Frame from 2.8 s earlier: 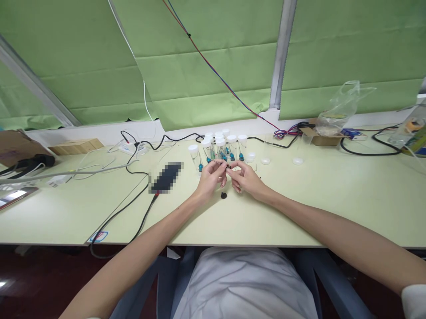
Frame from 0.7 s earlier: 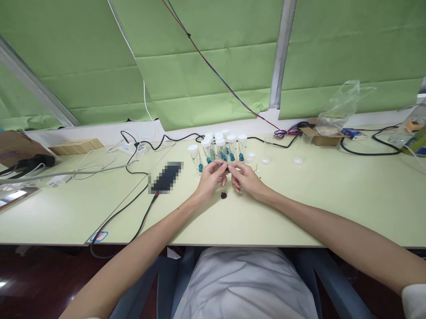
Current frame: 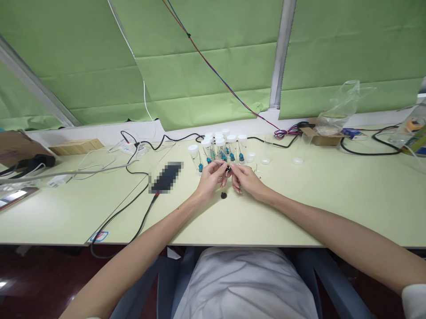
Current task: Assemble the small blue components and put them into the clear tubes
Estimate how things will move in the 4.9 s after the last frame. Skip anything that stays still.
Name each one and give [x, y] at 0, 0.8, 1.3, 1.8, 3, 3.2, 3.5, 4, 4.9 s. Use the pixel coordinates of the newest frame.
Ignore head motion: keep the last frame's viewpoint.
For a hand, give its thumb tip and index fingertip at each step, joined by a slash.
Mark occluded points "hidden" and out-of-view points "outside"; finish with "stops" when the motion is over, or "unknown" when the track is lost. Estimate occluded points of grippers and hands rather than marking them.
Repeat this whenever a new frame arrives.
small black component with metal shaft: [228, 168] [227, 168] [227, 166] [225, 165] [220, 161] [221, 162] [221, 161] [223, 162] [226, 167]
round black plug: [224, 195] [224, 195] [224, 195] [224, 195] [224, 195] [224, 194] [225, 192] [233, 180] [231, 183]
left hand: [230, 163]/[228, 169] [230, 163]/[228, 169] [232, 165]/[228, 167] [234, 166]/[229, 166] [228, 161]/[223, 162] [228, 161]/[223, 164] [228, 161]/[224, 163] [228, 163]/[225, 164] [233, 169]/[230, 168]
right hand: [229, 164]/[231, 177] [227, 166]/[230, 176] [229, 163]/[230, 174] [230, 163]/[232, 173] [225, 180]/[230, 184] [220, 199]/[224, 195] [223, 194]/[228, 196] [233, 182]/[235, 184] [267, 143]/[276, 135]

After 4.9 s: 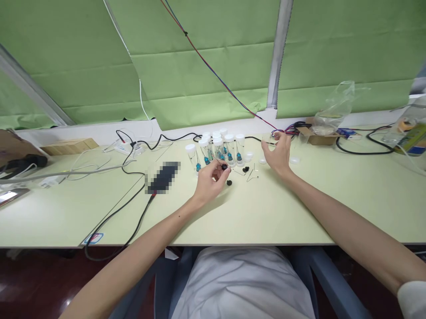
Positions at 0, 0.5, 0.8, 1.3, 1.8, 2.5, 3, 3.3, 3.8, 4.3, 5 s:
small black component with metal shaft: [224, 167] [227, 168] [227, 168] [212, 156] [214, 157] [219, 161] [220, 164] [221, 164] [226, 170] [228, 168] [232, 166]
clear tube with white end cap: [265, 151] [265, 149] [267, 147] [233, 165] [228, 171] [229, 171] [229, 171] [229, 171] [228, 171] [228, 168] [229, 166]
left hand: [230, 169]/[227, 168] [233, 172]/[232, 171] [233, 171]/[233, 170] [219, 158]/[216, 156] [219, 157]/[217, 155] [221, 159]/[218, 155] [221, 157]/[220, 161] [220, 157]/[220, 162] [215, 156]/[216, 162] [219, 157]/[214, 157] [219, 161]/[219, 161]
right hand: [264, 142]/[273, 134] [260, 147]/[265, 143] [263, 139]/[269, 135] [228, 168]/[231, 160] [224, 178]/[224, 169] [226, 175]/[226, 167] [226, 177]/[226, 169] [226, 177]/[226, 168] [226, 176]/[226, 168] [227, 173]/[228, 165] [229, 171]/[228, 163]

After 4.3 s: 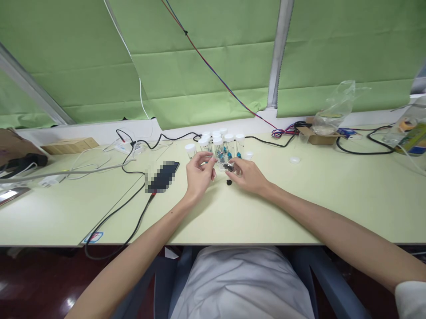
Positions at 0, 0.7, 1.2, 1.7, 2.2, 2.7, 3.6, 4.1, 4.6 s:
left hand: [219, 156]/[214, 156] [219, 161]/[219, 160] [221, 158]/[215, 165] [219, 157]/[215, 166] [220, 163]/[215, 165] [222, 159]/[218, 165] [218, 163]/[215, 165] [220, 164]/[215, 164] [223, 164]/[216, 164]

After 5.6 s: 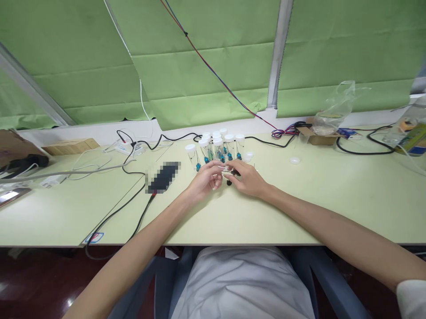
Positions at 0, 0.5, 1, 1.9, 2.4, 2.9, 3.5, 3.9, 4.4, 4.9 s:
small black component with metal shaft: [234, 173] [234, 173] [234, 174] [231, 174] [228, 177] [226, 177] [226, 172] stops
thin metal hex key: hidden hidden hidden hidden hidden hidden [238, 167] [235, 160] [237, 153] [238, 150]
right hand: [227, 175]/[224, 168] [226, 177]/[223, 169] [227, 178]/[222, 169] [224, 175]/[224, 169] [238, 159]/[236, 162] [239, 173]/[241, 174] [240, 171]/[241, 174] [239, 163]/[238, 165] [243, 152]/[239, 156] [244, 154]/[239, 151]

